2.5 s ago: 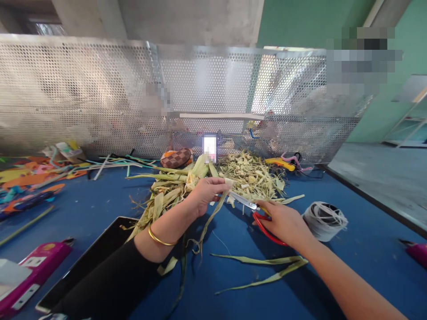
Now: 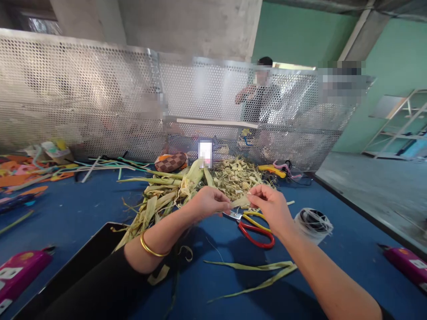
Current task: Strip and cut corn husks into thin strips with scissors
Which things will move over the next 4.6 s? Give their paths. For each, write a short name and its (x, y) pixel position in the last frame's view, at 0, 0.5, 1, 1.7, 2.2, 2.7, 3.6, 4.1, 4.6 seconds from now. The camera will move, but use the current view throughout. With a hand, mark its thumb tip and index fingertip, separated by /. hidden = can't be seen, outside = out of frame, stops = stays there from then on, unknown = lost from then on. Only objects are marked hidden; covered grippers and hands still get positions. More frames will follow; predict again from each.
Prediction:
long corn husk strip: (240, 202) (239, 196) (247, 191) (229, 222) (235, 225) (231, 226) (232, 224) (238, 225) (216, 216)
left hand: (234, 207)/(231, 210) (232, 202)/(226, 207) (239, 201)/(238, 207) (242, 200)/(241, 204) (239, 197)/(239, 204) (240, 198)/(239, 207) (243, 200)/(242, 205) (246, 199)/(241, 206) (228, 186)/(225, 192)
right hand: (247, 195)/(249, 198) (251, 199)/(244, 193) (258, 185)/(257, 187) (234, 203)/(241, 201) (239, 198)/(241, 203) (239, 201)/(242, 206) (241, 198)/(244, 203) (245, 195)/(245, 200) (243, 203)/(244, 210)

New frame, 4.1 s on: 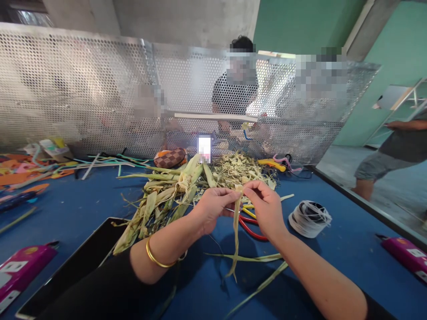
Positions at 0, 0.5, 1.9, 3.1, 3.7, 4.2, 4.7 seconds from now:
long corn husk strip: (237, 218) (214, 210) (230, 214) (244, 197) (239, 197) stops
left hand: (244, 192)/(240, 199) (227, 180)/(223, 186) (248, 198)/(244, 206) (241, 198)/(240, 208) (240, 191)/(237, 204) (240, 199)/(242, 206) (238, 196)/(237, 207)
right hand: (244, 189)/(244, 193) (241, 196)/(242, 203) (253, 186)/(256, 191) (243, 192)/(242, 193) (242, 196)/(237, 196) (244, 195)/(245, 204) (241, 198)/(242, 203)

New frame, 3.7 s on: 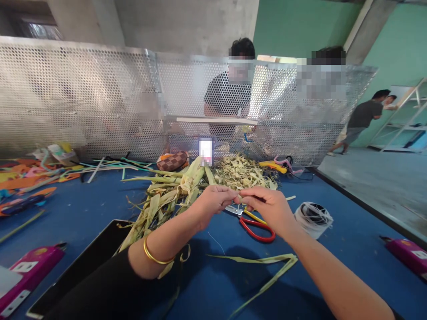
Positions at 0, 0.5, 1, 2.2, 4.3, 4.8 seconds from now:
long corn husk strip: (239, 198) (242, 200) (241, 198) (241, 188) (240, 295) (240, 295)
left hand: (241, 193)/(238, 205) (241, 201)/(243, 208) (239, 198)/(239, 208) (225, 187)/(220, 198) (168, 175)/(166, 181) (196, 200)/(189, 198)
right hand: (242, 198)/(238, 197) (244, 197)/(246, 206) (242, 199)/(243, 204) (263, 183)/(261, 191) unknown

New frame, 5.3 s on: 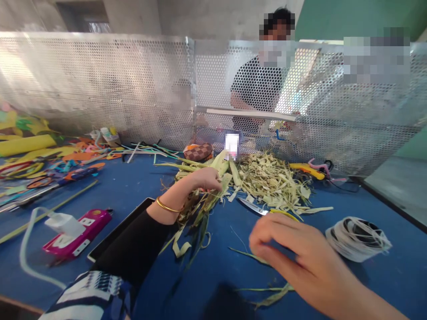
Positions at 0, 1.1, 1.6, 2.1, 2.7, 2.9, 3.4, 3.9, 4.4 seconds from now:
green corn husk bunch: (210, 200) (241, 218) (217, 205) (199, 215) stops
pale corn husk bunch: hidden (186, 191) (190, 142) (253, 176) (232, 186) (228, 187) (194, 186) (183, 183) (176, 191)
pale corn husk leaf: hidden hidden hidden hidden (257, 183) (256, 180) (255, 175) (264, 173) (250, 179)
left hand: (220, 190)/(214, 192) (205, 188)/(205, 182) (188, 141)/(189, 145) (252, 177)/(252, 178) (252, 171)/(251, 175) (249, 167)/(247, 174) (237, 165)/(238, 173) (206, 159)/(206, 159) (251, 166)/(247, 172)
right hand: (260, 251)/(258, 255) (235, 211)/(237, 214) (211, 192)/(217, 202) (252, 176)/(251, 172) (264, 171)/(251, 181) (260, 182)/(257, 185) (266, 185)/(269, 192) (270, 180)/(272, 183) (254, 188)/(259, 196)

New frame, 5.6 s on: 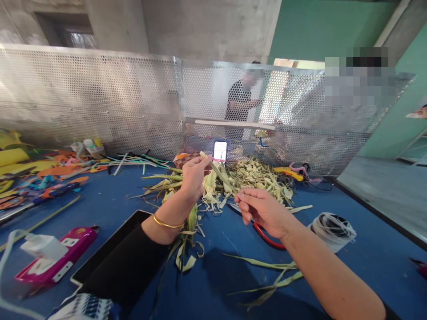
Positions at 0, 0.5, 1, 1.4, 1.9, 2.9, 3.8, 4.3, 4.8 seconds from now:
bunch of thin corn husk strips: (280, 269) (280, 269) (280, 269) (280, 269) (280, 269) (280, 269) (297, 275) (287, 252) (259, 185)
pale corn husk leaf: (224, 180) (226, 174) (224, 180) (241, 173) (248, 189) (261, 213) hidden hidden hidden
left hand: (213, 157)/(212, 163) (207, 152)/(205, 160) (220, 158)/(220, 163) (240, 170)/(242, 176) (248, 189)/(246, 200) (254, 211)/(255, 223) (282, 289)/(270, 267) (263, 240)/(261, 242) unknown
right hand: (235, 194)/(236, 202) (248, 182)/(247, 184) (229, 194)/(227, 209) (248, 179)/(244, 175) (250, 183)/(250, 188) (268, 212)/(265, 216) (305, 264)/(302, 271) (290, 258)/(293, 265) (252, 195)/(253, 212)

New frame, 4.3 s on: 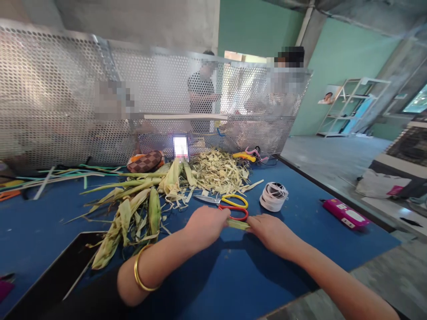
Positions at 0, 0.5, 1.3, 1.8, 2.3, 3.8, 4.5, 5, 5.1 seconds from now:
bunch of thin corn husk strips: (237, 225) (199, 176) (198, 181) (206, 182) (197, 180) (216, 181) (231, 180) (227, 175) (225, 175)
right hand: (248, 228)/(251, 232) (206, 184)/(211, 199) (227, 184)/(210, 193) (228, 181)/(222, 193) (211, 189)/(211, 196) (214, 188)/(213, 188) (224, 178)/(230, 188) (229, 173)/(230, 179) (229, 172)/(228, 176)

